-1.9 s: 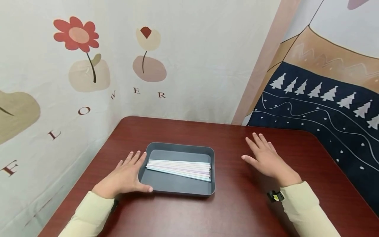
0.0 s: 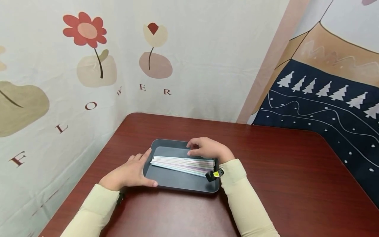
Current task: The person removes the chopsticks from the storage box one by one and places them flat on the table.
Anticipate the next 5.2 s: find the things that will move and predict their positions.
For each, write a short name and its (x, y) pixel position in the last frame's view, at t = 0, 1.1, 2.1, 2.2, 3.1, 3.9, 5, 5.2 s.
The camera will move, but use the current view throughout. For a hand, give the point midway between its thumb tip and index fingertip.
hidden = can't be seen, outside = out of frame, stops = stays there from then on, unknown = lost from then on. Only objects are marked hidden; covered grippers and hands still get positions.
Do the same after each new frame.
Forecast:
gray rectangular storage box: hidden (183, 165) (194, 158) stops
right hand: (182, 152) (172, 154) (184, 150) stops

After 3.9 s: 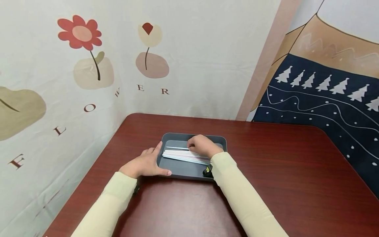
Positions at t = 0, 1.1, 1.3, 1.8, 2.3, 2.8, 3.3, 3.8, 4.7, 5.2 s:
light blue chopstick: (192, 149) (191, 146) (191, 147) (193, 145) (209, 135) (249, 137) (258, 135) (255, 132) stops
right hand: (186, 149) (183, 147) (183, 148) (186, 146) (204, 137) (242, 137) (249, 136) (247, 133) stops

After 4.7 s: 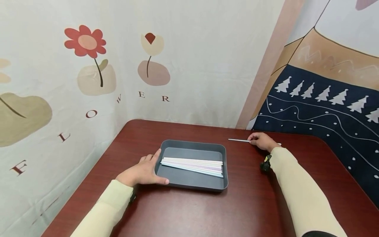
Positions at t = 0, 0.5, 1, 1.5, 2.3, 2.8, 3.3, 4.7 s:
right hand: (245, 142) (245, 140) (229, 135) (206, 135) (185, 153) (186, 157) stops

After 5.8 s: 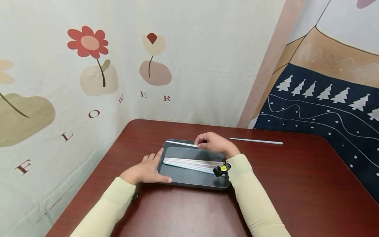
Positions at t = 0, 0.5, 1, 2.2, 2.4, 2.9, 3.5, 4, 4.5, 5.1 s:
cream chopstick: (197, 146) (217, 145) (247, 147) (258, 146) stops
right hand: (192, 147) (212, 146) (240, 147) (253, 147) (252, 147) (251, 147) (252, 147) (252, 147) (252, 144) (229, 138)

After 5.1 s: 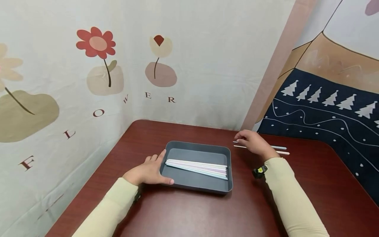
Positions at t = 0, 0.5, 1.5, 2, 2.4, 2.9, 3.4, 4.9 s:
pink chopstick: hidden hidden hidden hidden hidden (197, 161) (197, 161) (209, 148)
right hand: (232, 141) (211, 146) (191, 159) (191, 162) (191, 163) (191, 161) (191, 161) (204, 149)

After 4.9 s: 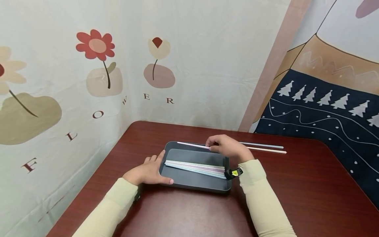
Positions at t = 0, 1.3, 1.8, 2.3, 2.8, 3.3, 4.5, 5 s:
pink chopstick: (208, 147) (260, 157) (260, 155) stops
right hand: (203, 149) (255, 157) (254, 156) (254, 154) (254, 154) (247, 149) (190, 155) (186, 161)

